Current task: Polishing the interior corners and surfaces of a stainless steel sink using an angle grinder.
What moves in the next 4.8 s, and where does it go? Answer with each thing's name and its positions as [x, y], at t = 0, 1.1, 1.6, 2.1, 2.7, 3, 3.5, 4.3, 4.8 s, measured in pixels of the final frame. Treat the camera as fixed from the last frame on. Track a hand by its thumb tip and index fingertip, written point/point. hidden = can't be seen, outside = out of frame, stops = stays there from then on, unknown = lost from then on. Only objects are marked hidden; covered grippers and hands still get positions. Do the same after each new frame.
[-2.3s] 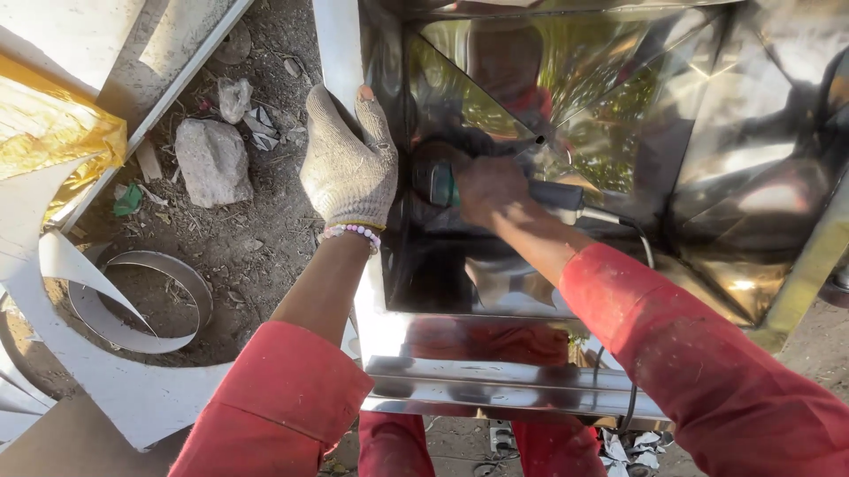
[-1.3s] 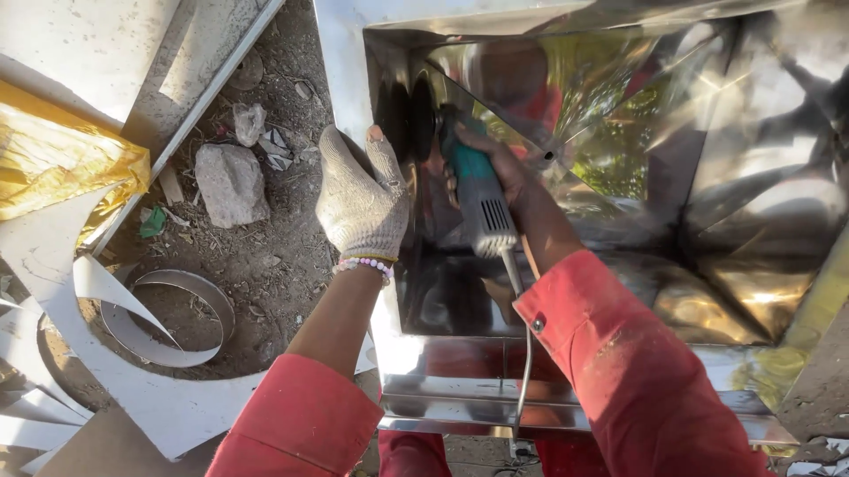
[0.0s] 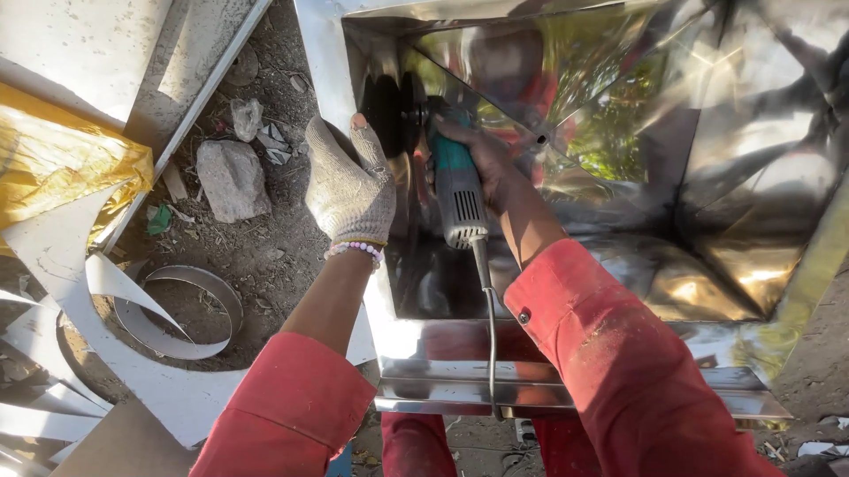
teal and grey angle grinder: [452, 170] [479, 139] [505, 215] [523, 160] [508, 149] [523, 198] [505, 162] [512, 200] [498, 133]
right hand: [441, 128]/[434, 159] [434, 143]/[458, 112] [493, 215]/[477, 206] [515, 174]/[501, 141] [500, 172]/[487, 129] [515, 210]/[494, 179] [493, 173]/[480, 136] [500, 209]/[482, 167] [485, 149]/[495, 127]

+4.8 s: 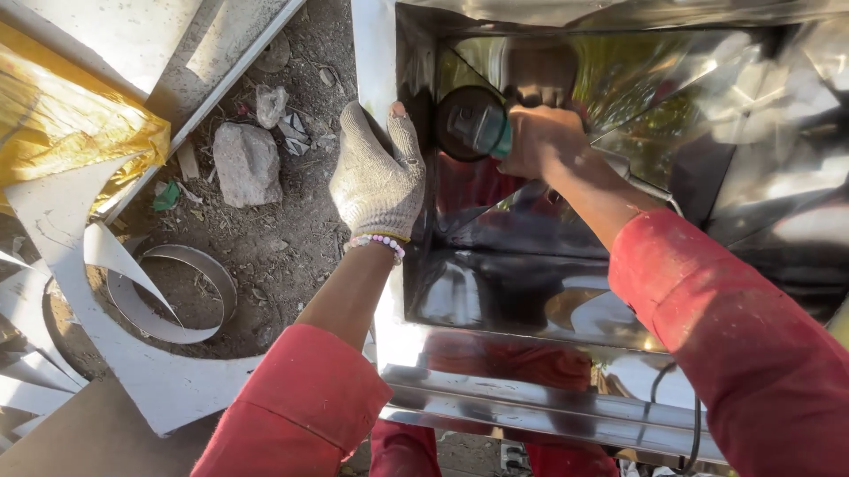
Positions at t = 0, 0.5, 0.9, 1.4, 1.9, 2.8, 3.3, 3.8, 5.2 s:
teal and grey angle grinder: [524, 143] [587, 206] [542, 185] [530, 192] [550, 217] [595, 234] [594, 289] [608, 300] [609, 187]
left hand: [396, 105]/[361, 107] [399, 104]/[361, 103] [401, 101]/[364, 101] [405, 102]/[372, 101] [400, 103]/[372, 101] [625, 319]/[541, 260] [635, 374]/[598, 334] [649, 396]/[617, 346] [410, 120]/[368, 97]
right hand: [510, 158]/[521, 137] [559, 223]/[569, 169] [525, 198]/[542, 155] [527, 208]/[531, 167] [536, 227]/[546, 188] [531, 244]/[578, 209] unknown

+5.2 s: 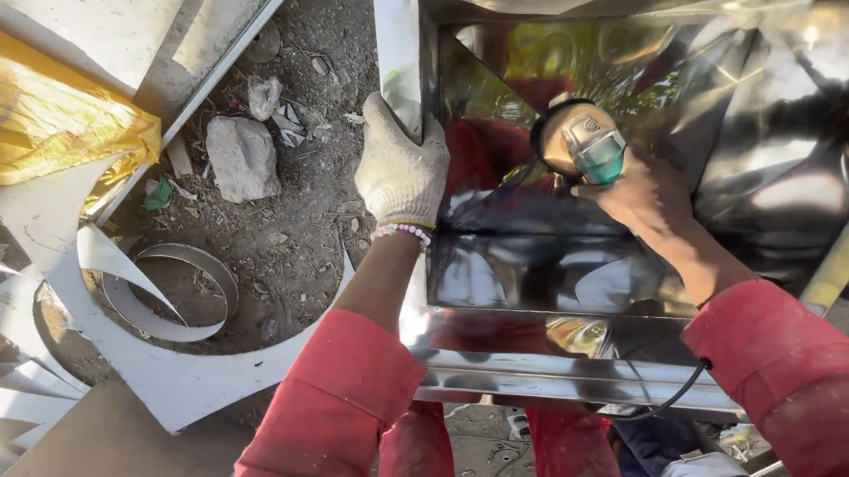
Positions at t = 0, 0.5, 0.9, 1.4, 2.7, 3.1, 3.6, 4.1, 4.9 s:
teal and grey angle grinder: [613, 172] [589, 184] [521, 134] [553, 159] [551, 168] [533, 133] [530, 140] [532, 151] [562, 173]
left hand: [428, 117]/[385, 96] [427, 120]/[386, 100] [433, 98]/[388, 102] [428, 99]/[383, 103] [425, 96]/[388, 109] [425, 93]/[391, 109] [426, 93]/[390, 104] [427, 91]/[390, 103] [402, 98]/[375, 118]
right hand: [578, 182]/[613, 170] [560, 198]/[599, 168] [495, 151]/[529, 119] [529, 176]/[552, 130] [525, 184]/[534, 138] [505, 146]/[538, 114] [503, 157]/[537, 126] [505, 171]/[538, 135] [545, 180]/[574, 139]

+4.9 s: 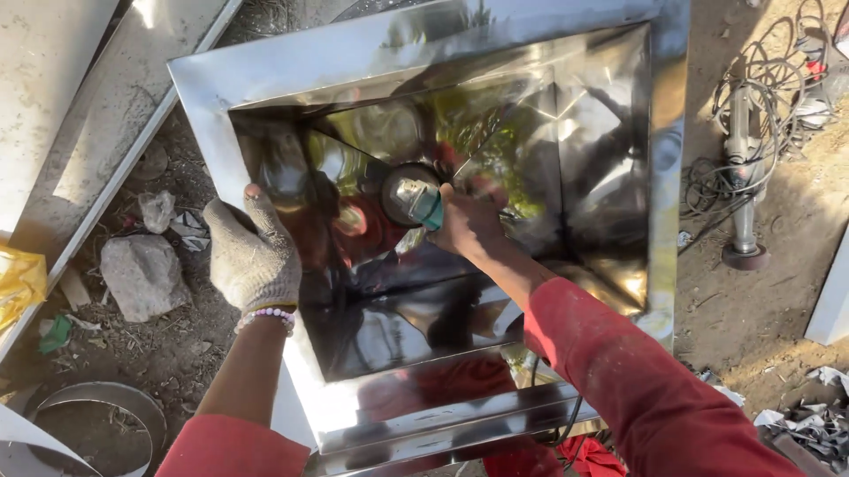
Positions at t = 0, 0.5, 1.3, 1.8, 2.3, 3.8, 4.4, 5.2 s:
teal and grey angle grinder: [444, 219] [434, 260] [427, 267] [483, 254] [449, 265] [471, 257] [507, 216] [437, 224]
left hand: [248, 188]/[235, 209] [243, 188]/[232, 212] [237, 180]/[231, 209] [242, 184]/[233, 204] [240, 182]/[217, 191] [239, 180]/[235, 201] [244, 181]/[237, 199] [248, 173]/[241, 197]
right hand: [430, 228]/[447, 187] [428, 271]/[414, 247] [432, 279]/[412, 256] [474, 264]/[450, 242] [450, 272]/[431, 249] [442, 280]/[434, 212] [476, 239]/[504, 204] [412, 238]/[438, 192]

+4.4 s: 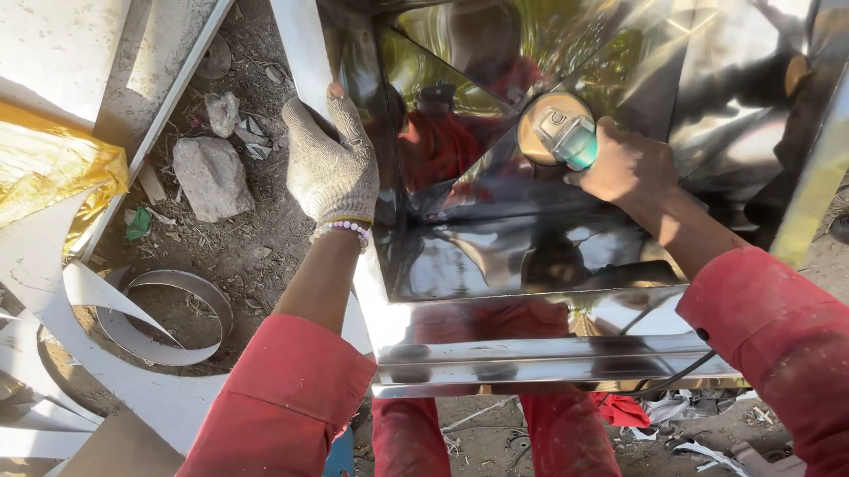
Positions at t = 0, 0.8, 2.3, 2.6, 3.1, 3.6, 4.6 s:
teal and grey angle grinder: [600, 159] [520, 160] [643, 91] [670, 76] [643, 127] [579, 180] [616, 133]
left hand: [331, 90]/[317, 111] [335, 81]/[321, 109] [340, 83]/[326, 111] [343, 89]/[321, 113] [336, 89]/[315, 114] [317, 100]/[301, 121] [325, 91]/[309, 120]
right hand: [559, 182]/[598, 144] [490, 173]/[526, 123] [607, 73]/[664, 62] [623, 56]/[660, 58] [601, 68]/[645, 93] [569, 145]/[584, 154] [582, 101]/[630, 104]

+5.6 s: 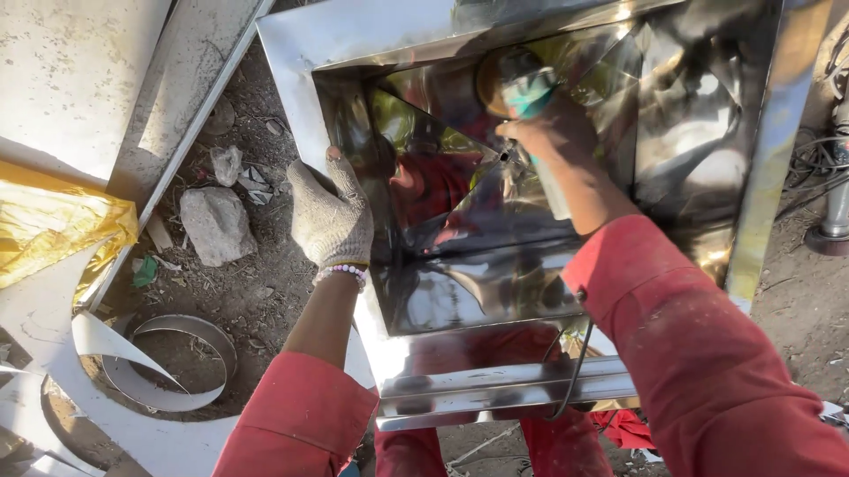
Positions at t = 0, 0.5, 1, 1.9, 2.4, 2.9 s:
teal and grey angle grinder: [537, 126] [492, 128] [561, 120] [619, 116] [585, 237] [569, 195]
right hand: [493, 127]/[543, 103] [459, 133]/[502, 107] [516, 126]/[565, 105] [586, 88]/[617, 92] [574, 195]/[586, 221] [583, 153]/[597, 187]

